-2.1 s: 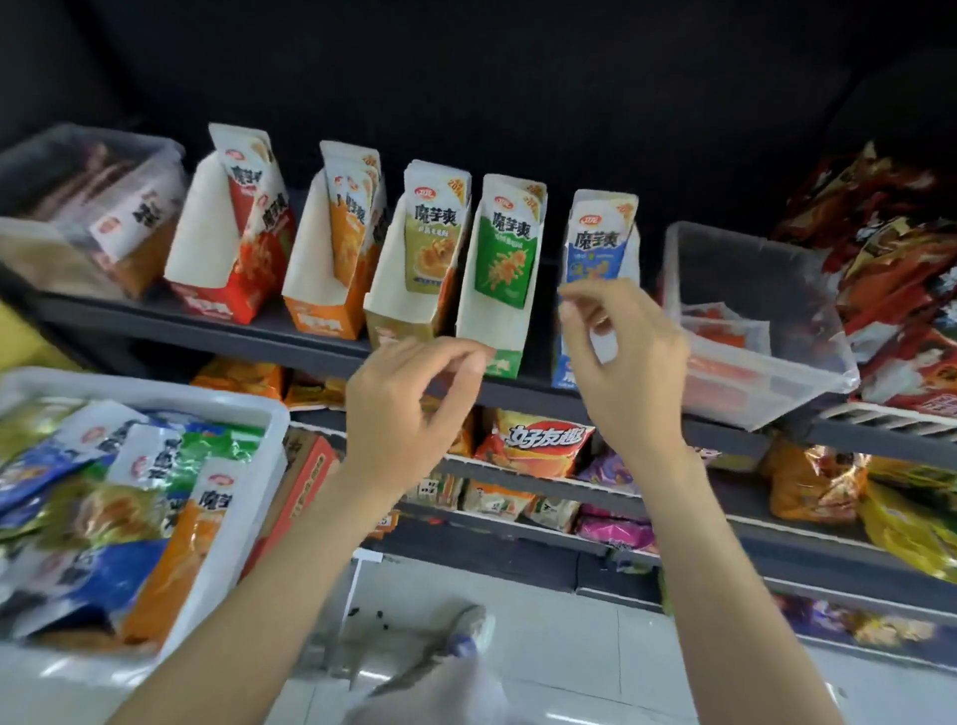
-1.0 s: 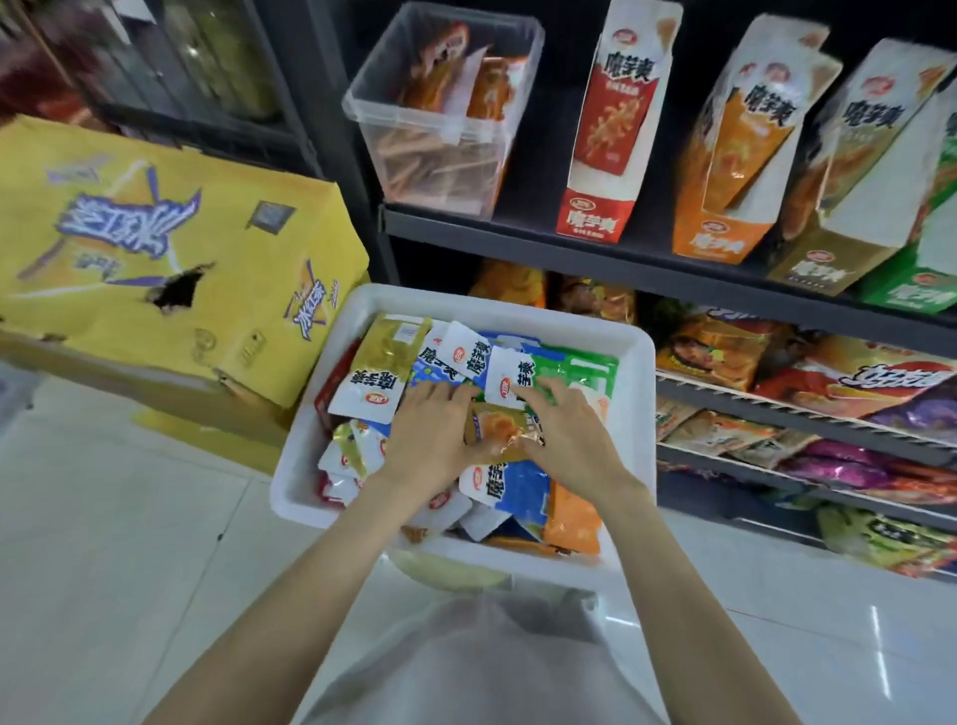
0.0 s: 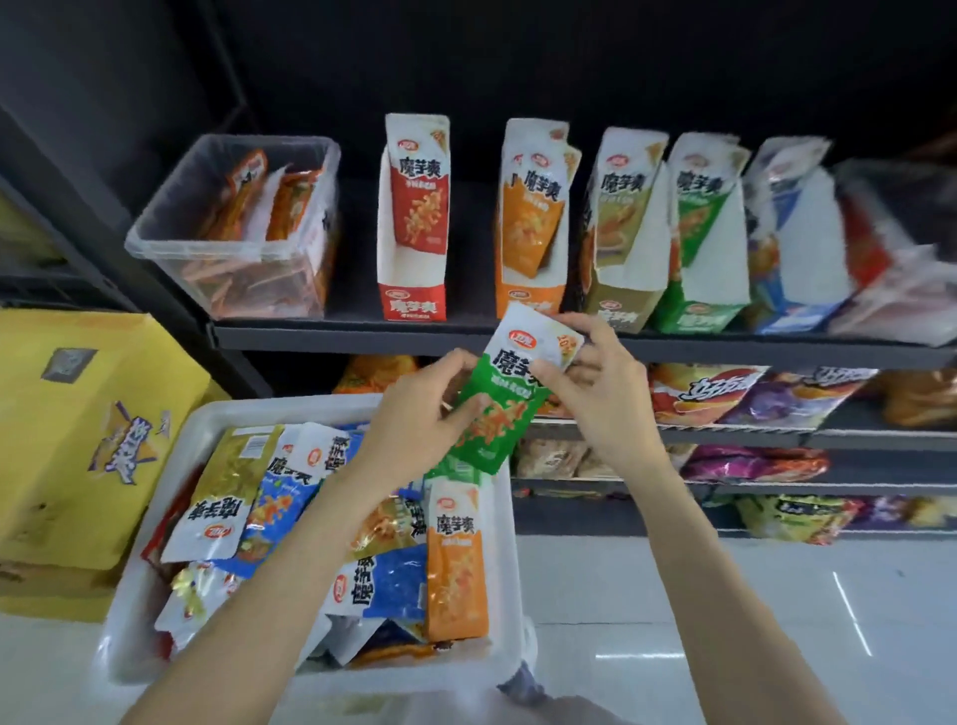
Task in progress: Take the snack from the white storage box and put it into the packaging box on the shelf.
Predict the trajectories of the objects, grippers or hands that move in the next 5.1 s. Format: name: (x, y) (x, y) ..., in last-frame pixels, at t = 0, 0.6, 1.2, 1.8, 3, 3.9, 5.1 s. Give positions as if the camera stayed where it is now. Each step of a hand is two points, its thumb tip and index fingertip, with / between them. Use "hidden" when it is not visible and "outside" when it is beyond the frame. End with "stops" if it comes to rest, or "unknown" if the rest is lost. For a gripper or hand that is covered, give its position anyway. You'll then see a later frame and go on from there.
green snack packet: (508, 389) (761, 190) (703, 203) stops
orange snack packet: (456, 561) (456, 561) (456, 561) (456, 561) (438, 424) (529, 208) (531, 213)
orange snack packet: hidden hidden hidden hidden (459, 557) (459, 557) (454, 512)
left hand: (493, 396)/(488, 381) (633, 287)/(643, 272) (633, 290)/(646, 280) (447, 414)/(448, 408) (422, 407)/(422, 406) (518, 276)/(512, 276) (436, 515)/(427, 502)
right hand: (531, 360)/(550, 322) (826, 173)/(830, 170) (763, 157)/(746, 143) (501, 438)/(480, 425) (464, 386)/(465, 368) (540, 166)/(540, 158) (434, 445)/(433, 448)

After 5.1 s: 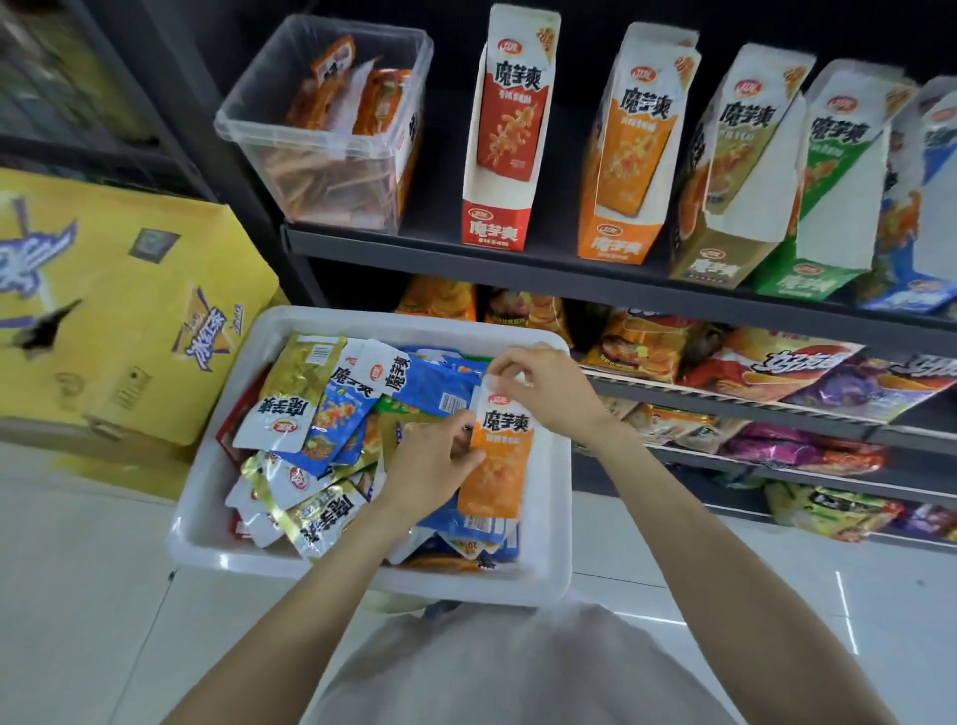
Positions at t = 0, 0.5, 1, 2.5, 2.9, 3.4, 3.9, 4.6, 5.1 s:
orange snack packet: (498, 448) (550, 313) (739, 43) (634, 138) stops
gold snack packet: (401, 437) (401, 437) (401, 437) (455, 462) (476, 400) (668, 272) (802, 101) (745, 146) (745, 146)
blue snack packet: (467, 523) (467, 523) (467, 523) (467, 523) (467, 523) (467, 523) (467, 523) (467, 523) (451, 506)
left hand: (486, 447)/(479, 433) (522, 318)/(536, 296) (623, 173)/(614, 112) (450, 479)/(453, 415) (458, 399)/(455, 394) (623, 299)/(614, 272) (708, 233)/(708, 228) (644, 253)/(644, 228) (445, 500)/(434, 447)
right hand: (494, 378)/(492, 381) (614, 256)/(608, 254) (814, 7)/(811, 14) (473, 485)/(488, 425) (516, 378)/(521, 358) (765, 223)/(758, 221) (895, 20)/(883, 16) (742, 238)/(726, 223) (467, 527)/(456, 462)

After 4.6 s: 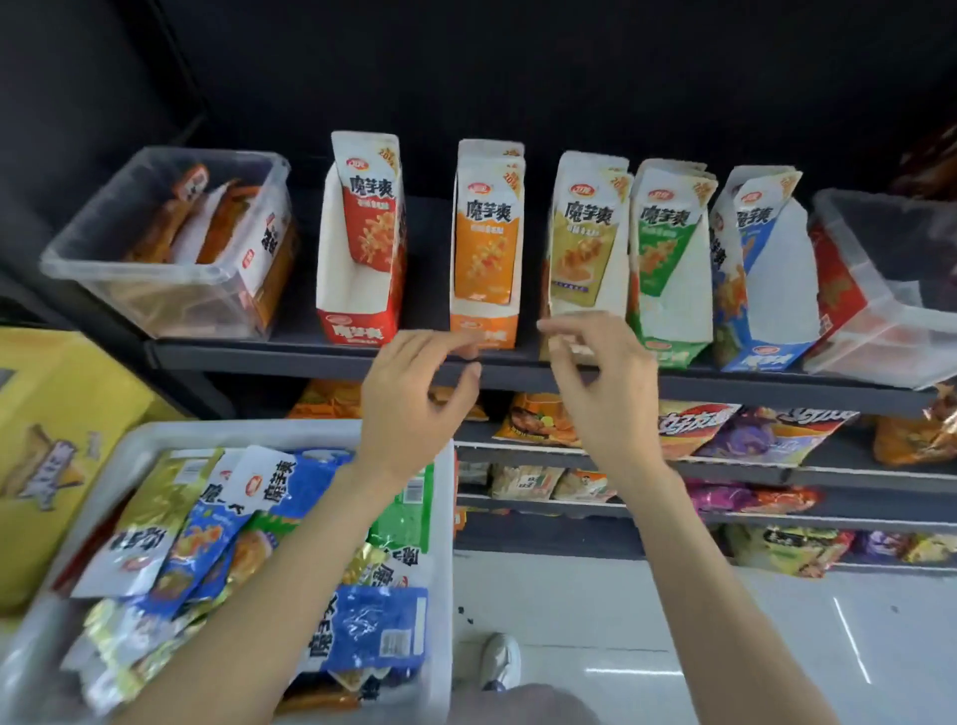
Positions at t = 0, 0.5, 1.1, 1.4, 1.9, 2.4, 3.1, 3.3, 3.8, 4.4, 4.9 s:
blue snack packet: (363, 628) (339, 628) (368, 540) (406, 538) (638, 451) (875, 217) (757, 235) (747, 242) stops
left hand: (473, 359)/(473, 333) (307, 636)/(309, 567) (243, 520)/(271, 502) (372, 569)/(366, 522) (608, 462)/(614, 435) (772, 242)/(756, 239) (746, 251)/(732, 201) (747, 248)/(737, 195) (752, 228)/(738, 229) (314, 556)/(306, 527) (291, 544)/(292, 503)
right hand: (559, 338)/(544, 325) (343, 659)/(335, 581) (341, 525)/(348, 490) (422, 486)/(416, 476) (697, 442)/(711, 435) outside/(956, 174) (796, 176)/(794, 171) (781, 181)/(776, 166) (851, 228)/(830, 217) (429, 518)/(398, 498) (385, 485)/(358, 459)

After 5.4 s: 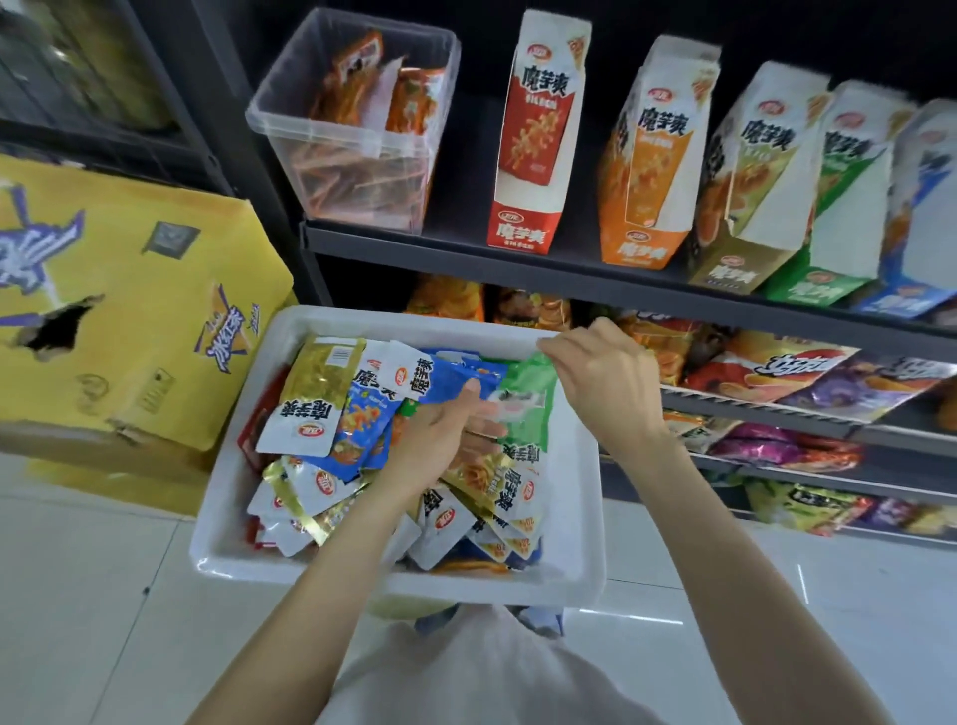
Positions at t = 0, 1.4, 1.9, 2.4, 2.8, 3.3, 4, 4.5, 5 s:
green snack packet: (523, 407) (904, 149) (855, 163) (845, 172) (845, 172) (845, 172) (845, 172) (845, 172) hidden
green snack packet: hidden hidden hidden (580, 401) (526, 428) (547, 342) (691, 354) outside (842, 171)
left hand: (476, 378)/(502, 403) (891, 159)/(898, 83) (870, 157)/(880, 84) (553, 355)/(547, 346) (485, 426)/(477, 394) (511, 345)/(530, 351) (672, 359)/(723, 288) (838, 228)/(827, 189) (823, 238)/(821, 182)
right hand: (569, 358)/(549, 352) outside (946, 124)/(944, 105) (613, 388)/(593, 381) (516, 388)/(499, 381) (603, 358)/(598, 351) (735, 312)/(749, 262) outside (920, 123)/(924, 93)

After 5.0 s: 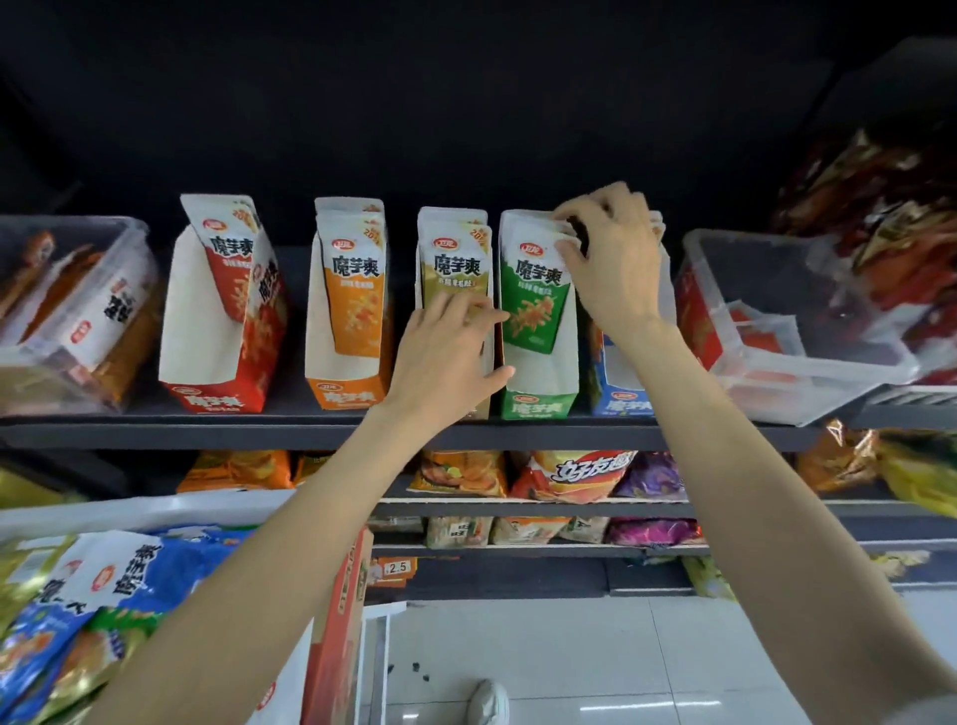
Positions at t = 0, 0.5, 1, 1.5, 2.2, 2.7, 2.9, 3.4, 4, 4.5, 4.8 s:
blue snack packet: (147, 570) (147, 570) (186, 568) (185, 563) (379, 526) (750, 292) (661, 270) (629, 292) stops
blue snack packet: (30, 640) (30, 640) (30, 640) (30, 640) (30, 640) (30, 640) (30, 640) (30, 640) (30, 640) (102, 602) (140, 614)
left hand: (513, 361)/(502, 306) (291, 439)/(312, 428) (125, 645)/(118, 585) (67, 596)/(73, 559) (320, 550)/(348, 493) (596, 373)/(600, 336) (609, 385)/(607, 342) (605, 383)/(603, 356) (243, 507)/(269, 491) (75, 646)/(78, 611) (116, 658)/(111, 582)
right hand: (572, 242)/(564, 216) (389, 471)/(382, 458) (154, 631)/(156, 552) (186, 577)/(191, 551) (392, 497)/(394, 500) (810, 274)/(812, 279) (701, 241)/(710, 217) (662, 253)/(659, 225) (353, 530)/(338, 518) (145, 664)/(136, 594) (168, 657)/(174, 601)

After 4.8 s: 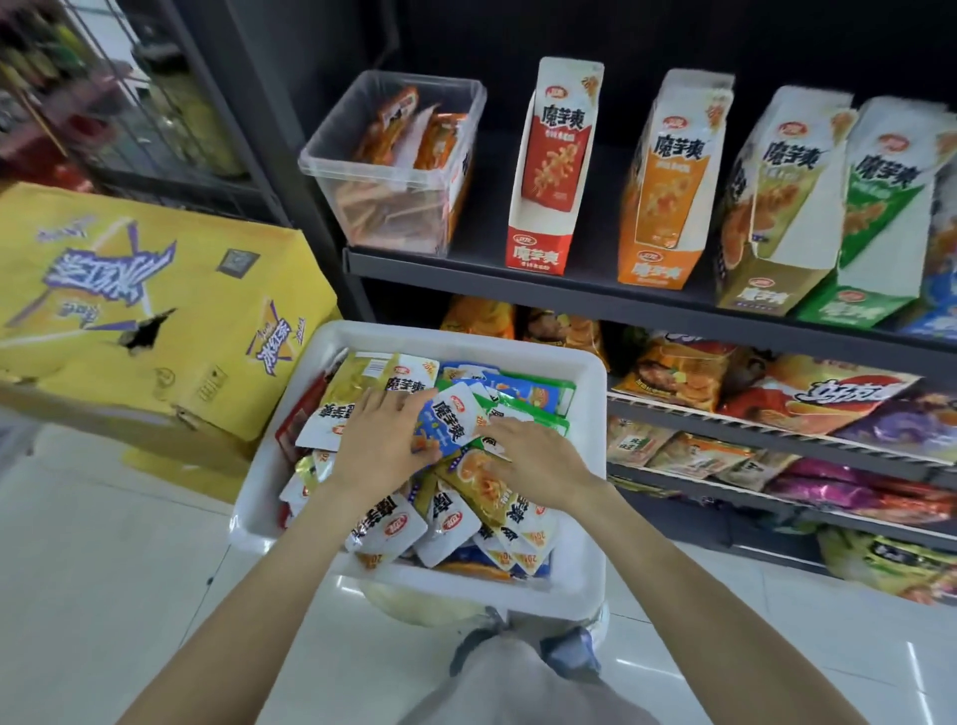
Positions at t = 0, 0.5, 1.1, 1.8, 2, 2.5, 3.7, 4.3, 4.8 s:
blue snack packet: (444, 422) (530, 424) outside outside outside stops
blue snack packet: (407, 377) (407, 377) (407, 377) (407, 377) (407, 377) (407, 377) (495, 404) (943, 314) outside
left hand: (441, 445)/(433, 390) (527, 419)/(539, 379) (900, 284)/(922, 251) (938, 298)/(933, 276) (951, 285)/(947, 263) (751, 279)/(757, 289) (479, 412)/(485, 383) (796, 326)/(818, 293) outside
right hand: (481, 454)/(474, 417) (570, 383)/(574, 378) outside outside outside (780, 339)/(763, 332) (522, 378)/(541, 345) outside outside

